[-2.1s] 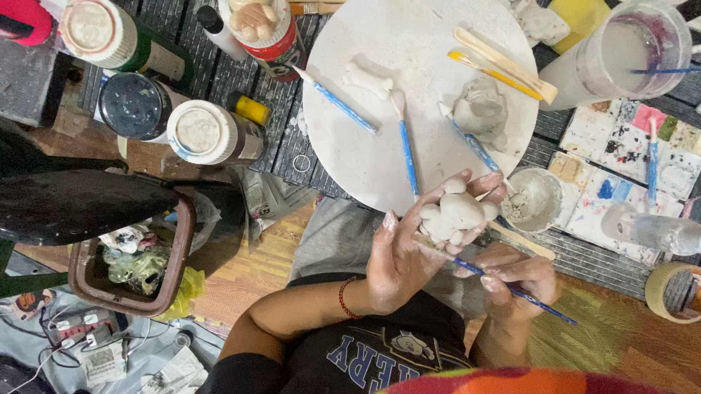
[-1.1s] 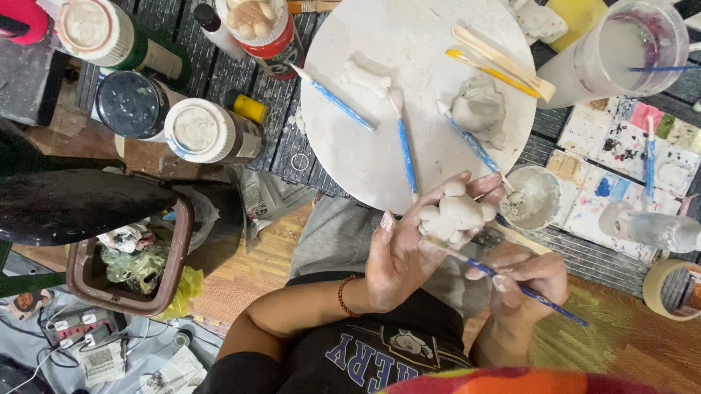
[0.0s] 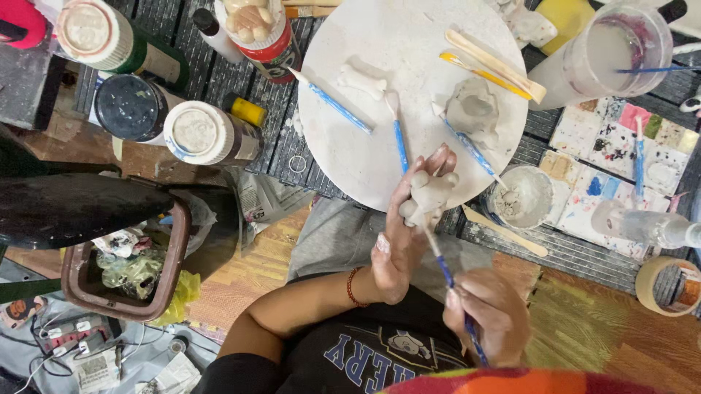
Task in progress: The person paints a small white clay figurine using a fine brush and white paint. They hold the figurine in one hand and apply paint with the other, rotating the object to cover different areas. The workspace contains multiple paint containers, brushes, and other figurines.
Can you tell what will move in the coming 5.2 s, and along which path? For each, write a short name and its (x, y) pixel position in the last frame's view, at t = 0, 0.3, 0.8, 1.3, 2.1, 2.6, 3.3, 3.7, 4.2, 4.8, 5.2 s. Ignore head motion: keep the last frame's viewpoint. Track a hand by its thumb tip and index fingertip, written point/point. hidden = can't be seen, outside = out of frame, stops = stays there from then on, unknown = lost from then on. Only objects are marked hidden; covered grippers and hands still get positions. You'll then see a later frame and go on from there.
dark blue-handled paintbrush: (455, 293) (458, 293) (476, 287) (458, 294) (468, 292) (468, 286) (465, 290) (461, 293) (461, 294) (470, 292) (523, 297)
left hand: (382, 234)/(420, 158) (384, 235)/(420, 159) (381, 232)/(426, 159) (383, 230)/(423, 157) (377, 222)/(425, 154) (385, 220)/(429, 155) (389, 226)/(434, 158) (393, 226)/(432, 157) (397, 228)/(434, 161) (394, 227)/(434, 166) (394, 219)/(439, 163)
right hand: (444, 290)/(464, 295) (451, 288)/(459, 290) (471, 285)/(477, 284) (453, 291)/(458, 295) (460, 298)/(471, 299) (457, 287)/(479, 291) (450, 295)/(465, 296) (448, 295)/(467, 297) (453, 302)/(467, 301) (461, 299)/(483, 303) (523, 294)/(527, 279)

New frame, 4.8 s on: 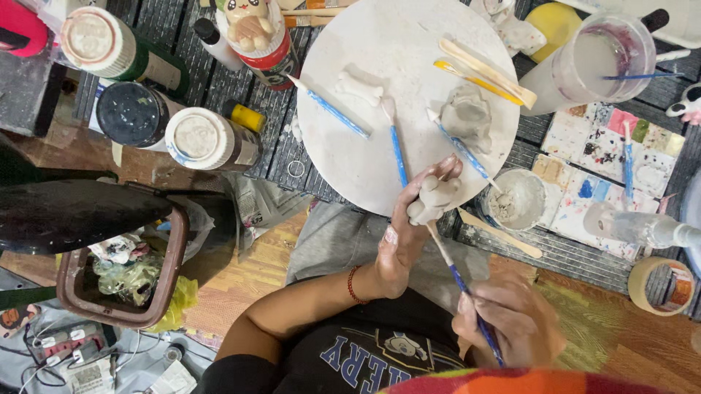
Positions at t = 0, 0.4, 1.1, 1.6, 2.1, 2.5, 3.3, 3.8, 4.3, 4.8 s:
small white clay figurine: (433, 198) (434, 198) (423, 196) (423, 196) (423, 194) (424, 193) (424, 192) (432, 194) (440, 203) (448, 207)
dark blue-handled paintbrush: (466, 293) (518, 298) (479, 287) (480, 287) (476, 289) (470, 288) (466, 289) (483, 288) (576, 259) (577, 246)
left hand: (391, 229)/(430, 170) (391, 222)/(434, 167) (397, 243)/(418, 169) (393, 239)/(415, 167) (395, 236)/(417, 165) (390, 230)/(414, 160) (385, 229)/(414, 160) (387, 218)/(429, 166) (389, 200)/(450, 181) (401, 200)/(454, 185)
right hand: (458, 300)/(479, 303) (518, 294)/(521, 280) (473, 282)/(475, 274) (474, 284)/(471, 281) (478, 293)/(466, 286) (463, 288)/(462, 278) (443, 277)/(447, 269) (481, 301)/(476, 280) (551, 258)/(534, 241) (515, 206)/(524, 210)

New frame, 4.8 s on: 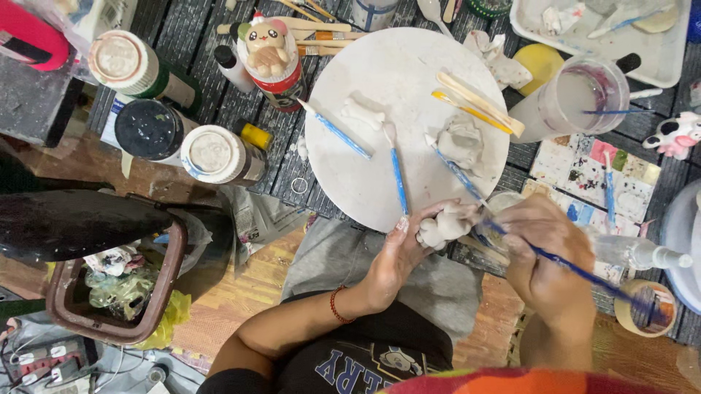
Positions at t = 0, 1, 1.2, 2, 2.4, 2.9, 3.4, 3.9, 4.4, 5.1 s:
small white clay figurine: (446, 225) (439, 228) (438, 228) (438, 227) (438, 229) (441, 229) (440, 229) (424, 220) (420, 217) (414, 212)
dark blue-handled paintbrush: (564, 263) (571, 295) (580, 297) (556, 308) (565, 311) (530, 313) (513, 313) (465, 314) (452, 299) (432, 293)
left hand: (402, 218)/(451, 206) (393, 210)/(457, 202) (393, 208)/(456, 200) (394, 207)/(457, 202) (394, 204)/(458, 205) (395, 207)/(462, 209) (394, 215)/(455, 205) (377, 229)/(427, 189) (374, 240)/(419, 188) (366, 254)/(410, 183)
right hand: (508, 226)/(516, 230) (514, 280)/(517, 264) (546, 277)/(538, 266) (533, 286)/(535, 274) (543, 286)/(544, 270) (512, 313)/(516, 322) (510, 321)/(508, 296) (459, 317)/(467, 316) (451, 291)/(452, 287) (435, 289)/(443, 293)

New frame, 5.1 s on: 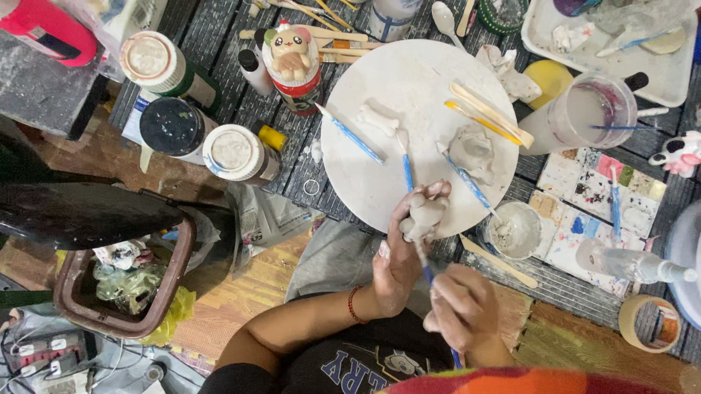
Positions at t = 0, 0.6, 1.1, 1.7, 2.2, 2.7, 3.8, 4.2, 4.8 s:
small white clay figurine: (424, 216) (427, 219) (433, 221) (438, 226) (442, 229) (445, 229) (443, 238) (443, 235) (432, 223)
dark blue-handled paintbrush: (436, 298) (504, 305) (564, 294) (577, 299) (585, 282) (590, 312) (542, 310) (537, 316) (448, 320)
left hand: (377, 252)/(420, 188) (384, 236)/(429, 195) (391, 226)/(439, 196) (394, 221)/(447, 202) (396, 212)/(461, 203) (400, 208)/(465, 203) (401, 213)/(465, 215) (394, 226)/(458, 211) (384, 234)/(435, 198)
right hand: (439, 294)/(448, 298) (498, 305)/(483, 287) (530, 285)/(524, 265) (542, 250)/(540, 248) (571, 266)/(571, 253) (578, 322)/(579, 290) (549, 334)/(560, 310) (541, 320)/(548, 307) (440, 311)/(447, 313)

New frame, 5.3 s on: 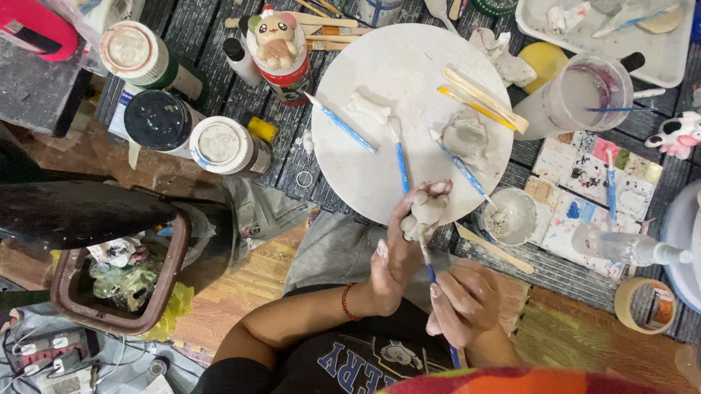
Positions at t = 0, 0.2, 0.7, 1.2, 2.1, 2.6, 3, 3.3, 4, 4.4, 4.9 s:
dark blue-handled paintbrush: (439, 301) (451, 306) (446, 305) (459, 298) (470, 306) (482, 298) (474, 298) (457, 302) (450, 296) (432, 300) (471, 300)
left hand: (379, 243)/(420, 186) (373, 231)/(419, 186) (370, 225)/(420, 182) (378, 231)/(424, 186) (374, 217)/(428, 183) (377, 221)/(432, 187) (376, 224)/(431, 186) (375, 223)/(427, 184) (375, 231)/(423, 184) (381, 227)/(422, 183) (384, 222)/(430, 180)
right hand: (437, 313)/(443, 298) (438, 298)/(445, 299) (437, 294)/(444, 301) (452, 306)/(459, 296) (449, 296)/(460, 298) (460, 300)/(479, 291) (457, 289)/(467, 293) (446, 293)/(458, 304) (445, 296)/(454, 300) (428, 299)/(436, 299) (457, 294)/(460, 290)

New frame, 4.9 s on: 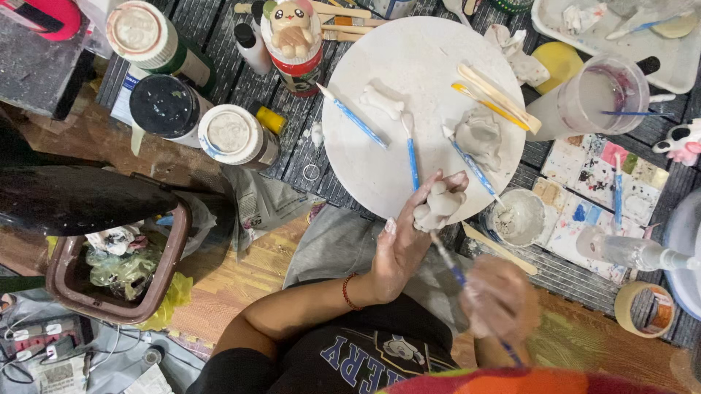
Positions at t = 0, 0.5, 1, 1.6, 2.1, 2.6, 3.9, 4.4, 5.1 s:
dark blue-handled paintbrush: (475, 299) (535, 292) (549, 293) (519, 287) (478, 290) (487, 289) (501, 290) (519, 296) (494, 300)
left hand: (393, 217)/(440, 176) (400, 223)/(449, 178) (399, 220)/(449, 178) (396, 220)/(445, 174) (392, 221)/(430, 170) (391, 217)/(433, 169) (392, 215)/(434, 169) (386, 208)/(432, 171) (397, 203)/(447, 170)
right hand: (461, 293)/(464, 289) (496, 277)/(503, 262) (529, 291)/(531, 262) (509, 284)/(511, 266) (469, 286)/(467, 261) (470, 282)/(477, 261) (479, 275)/(481, 270) (490, 282)/(511, 277) (492, 299)/(488, 281)

